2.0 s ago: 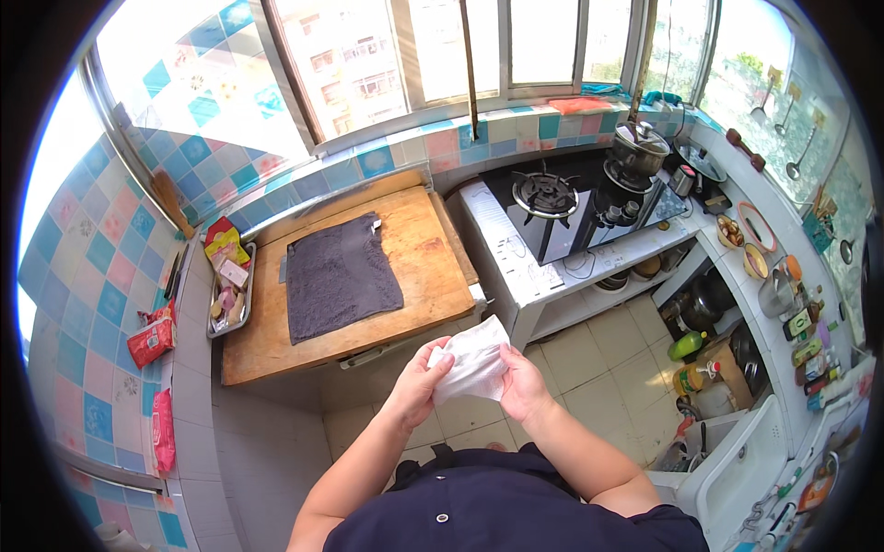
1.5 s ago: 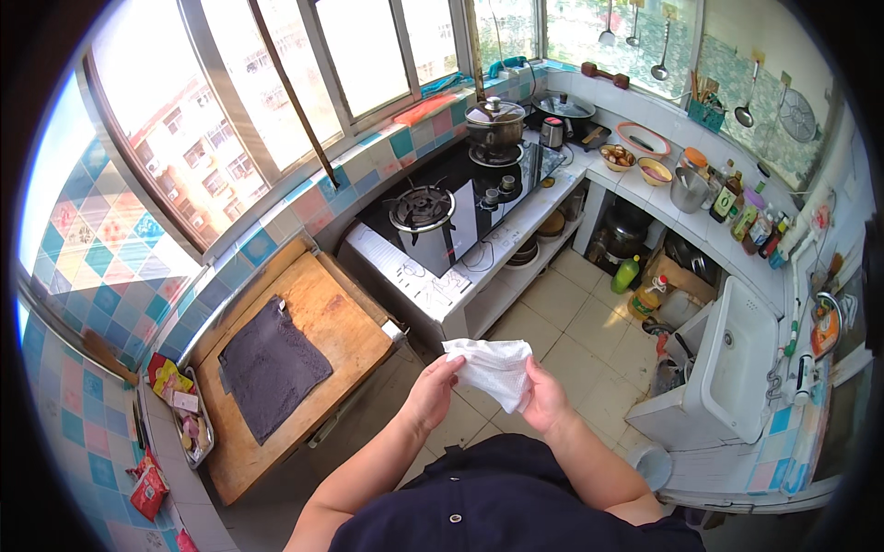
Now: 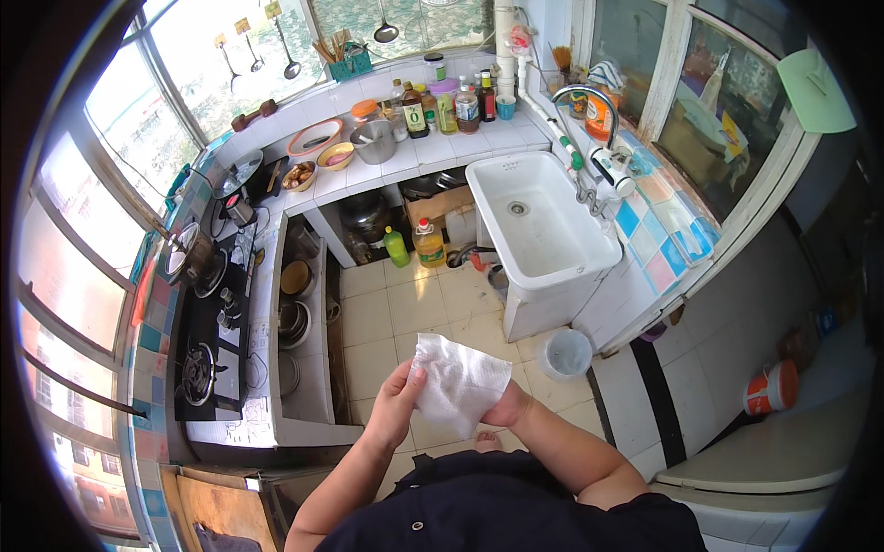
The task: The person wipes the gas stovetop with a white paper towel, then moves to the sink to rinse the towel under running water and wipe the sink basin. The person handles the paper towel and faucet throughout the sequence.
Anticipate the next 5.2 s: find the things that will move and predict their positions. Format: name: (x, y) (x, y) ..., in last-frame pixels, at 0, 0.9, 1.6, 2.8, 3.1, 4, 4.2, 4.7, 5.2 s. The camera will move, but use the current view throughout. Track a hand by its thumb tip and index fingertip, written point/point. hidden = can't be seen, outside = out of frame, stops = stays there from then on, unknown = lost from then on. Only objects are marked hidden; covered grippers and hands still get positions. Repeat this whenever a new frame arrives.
white paper towel: (459, 382) (443, 253) (498, 205) (298, 230) (258, 236) (227, 299) (222, 304) (222, 298) (220, 297)
left hand: (421, 370)/(434, 362) (414, 241)/(421, 245) (457, 207)/(463, 211) (272, 291)/(274, 286) (251, 308)/(253, 304) (238, 322)/(237, 321) (236, 324)/(235, 322) (228, 346)/(229, 345) (239, 346)/(230, 346)
right hand: (470, 360)/(441, 361) (463, 239)/(440, 232) (508, 195)/(504, 191) (301, 209)/(291, 223) (260, 219)/(254, 233) (238, 306)/(225, 300) (233, 310)/(220, 304) (231, 305)/(222, 299) (231, 298)/(220, 293)

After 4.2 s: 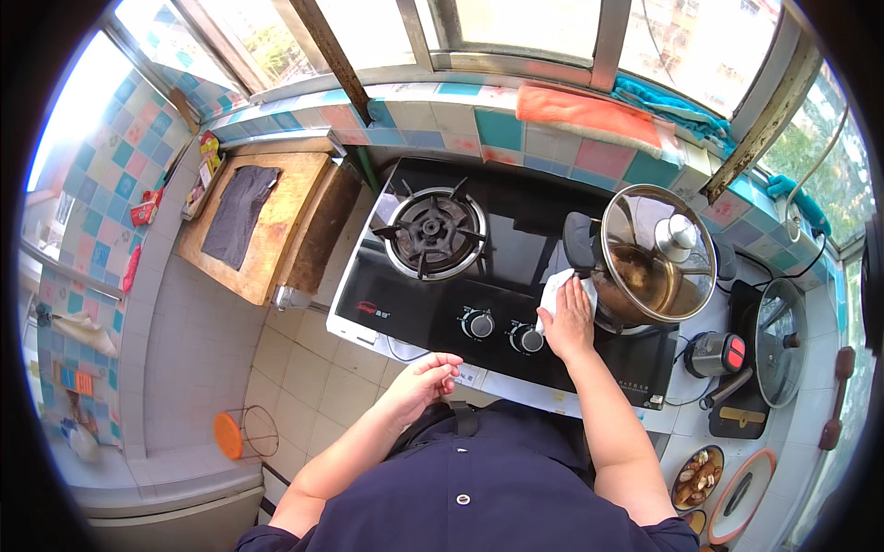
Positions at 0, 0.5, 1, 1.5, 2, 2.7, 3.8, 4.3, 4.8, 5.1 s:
white paper towel: (564, 290) (574, 292) (573, 293) (593, 320) (587, 301) (582, 288) (533, 239) (540, 202) (571, 206) (538, 196)
left hand: (447, 367)/(457, 362) (426, 334)/(433, 331) (454, 328)/(460, 310) stops
right hand: (542, 313)/(566, 283) (553, 311)/(574, 289) (560, 317)/(580, 294) (583, 340)/(589, 320) (578, 318)/(582, 299) (577, 306)/(581, 283) (511, 266)/(515, 245) (512, 221)/(525, 202) (546, 219)/(558, 205) (523, 210)/(533, 194)

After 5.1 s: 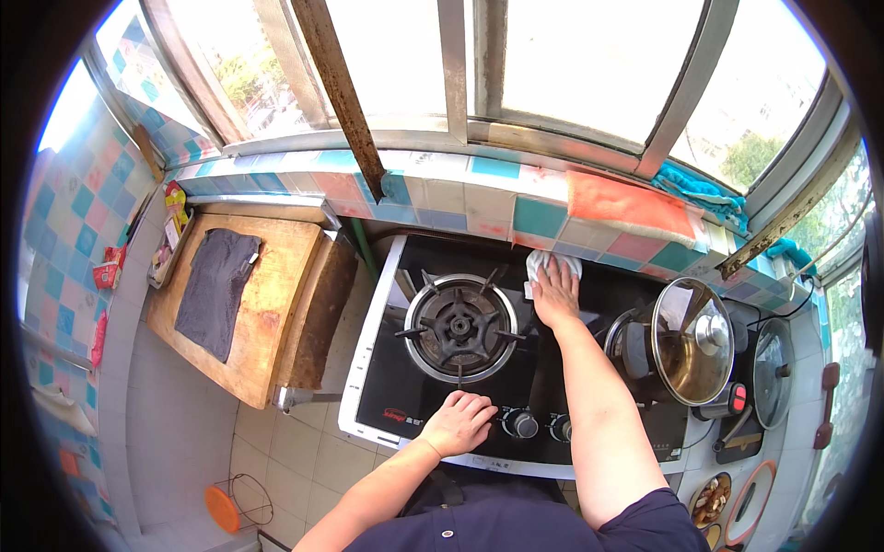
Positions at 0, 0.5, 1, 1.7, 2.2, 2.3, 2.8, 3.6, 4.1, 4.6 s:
white paper towel: (552, 269) (529, 334) (522, 349) (520, 370) (392, 371) (460, 396) (457, 407) (404, 379) (396, 334) (422, 266)
left hand: (488, 425)/(495, 408) (486, 422)/(492, 405) (483, 417)/(489, 399) (522, 395)/(522, 364) (420, 394)/(398, 367) (466, 417)/(451, 385) (461, 432)/(453, 401) (426, 401)/(410, 373) (405, 352)/(398, 323) (422, 291)/(431, 264)
right hand: (538, 285)/(546, 266) (515, 366)/(521, 339) (514, 386)/(508, 356) (554, 372)/(553, 346) (535, 368)/(552, 336) unknown

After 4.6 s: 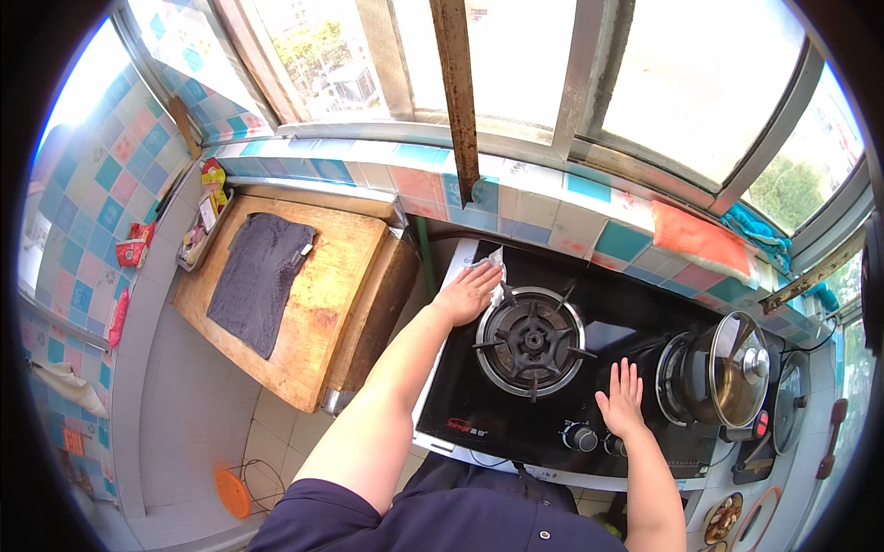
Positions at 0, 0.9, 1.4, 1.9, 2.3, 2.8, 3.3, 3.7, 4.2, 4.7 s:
white paper towel: (490, 273) (497, 261) (450, 338) (440, 270) (544, 211) (547, 218) (521, 246) (562, 268) (594, 307) (603, 341)
left hand: (488, 299)/(500, 273) (496, 284)/(507, 262) (456, 351)/(462, 323) (449, 288)/(446, 270) (562, 200)/(527, 210) (571, 219)/(541, 210) (525, 258)/(521, 245) (581, 289)/(561, 269) (612, 333)/(588, 292) (603, 374)/(603, 347)

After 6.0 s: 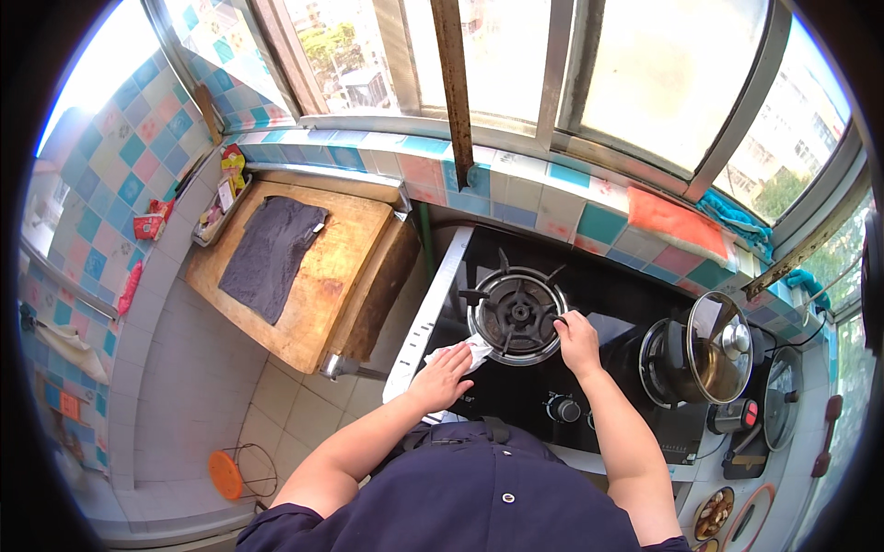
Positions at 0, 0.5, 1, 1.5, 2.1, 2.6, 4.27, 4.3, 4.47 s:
white paper towel: (466, 353) (466, 333) (496, 271) (497, 293) (460, 299) (480, 323) (565, 343) (565, 343) (556, 357)
black pronged burner grate: (517, 308) (571, 308) (590, 318) (602, 315) stops
left hand: (471, 383)/(470, 355) (457, 344)/(463, 326) (484, 268)/(487, 264) (477, 307)/(488, 301) (456, 298)/(464, 294) (478, 346)/(476, 344) (560, 351)/(556, 326) (559, 351)/(556, 329) (551, 346)/(554, 340)
right hand: (558, 321)/(563, 321) (608, 337)/(610, 339) (620, 351)/(620, 352) (623, 350)/(624, 352) (617, 347)/(620, 348) (616, 346)/(620, 347) (624, 346)/(628, 349) stops

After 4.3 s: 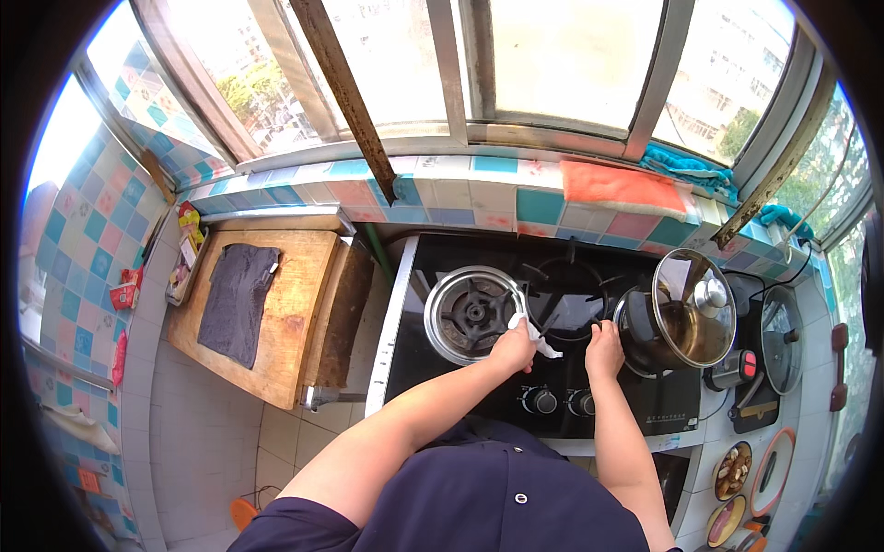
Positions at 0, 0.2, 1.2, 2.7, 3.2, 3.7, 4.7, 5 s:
white paper towel: (533, 334) (526, 350) (465, 250) (396, 310) (559, 345) (564, 350) (552, 351) (579, 342)
black pronged burner grate: (566, 298) (564, 299) (567, 301) (476, 314) stops
left hand: (527, 343)/(522, 321) (517, 340)/(520, 333) (457, 255)/(460, 259) (397, 313)/(411, 306) (534, 346)/(529, 351) (552, 339)/(551, 335) (527, 323)/(534, 318) (568, 339)/(585, 329)
right hand: (595, 325)/(601, 327) (595, 326)/(600, 328) (595, 330)/(597, 332) (509, 340)/(519, 321) (561, 343)/(550, 333) (573, 342)/(570, 332) (595, 357)/(593, 342) (617, 358)/(615, 351)

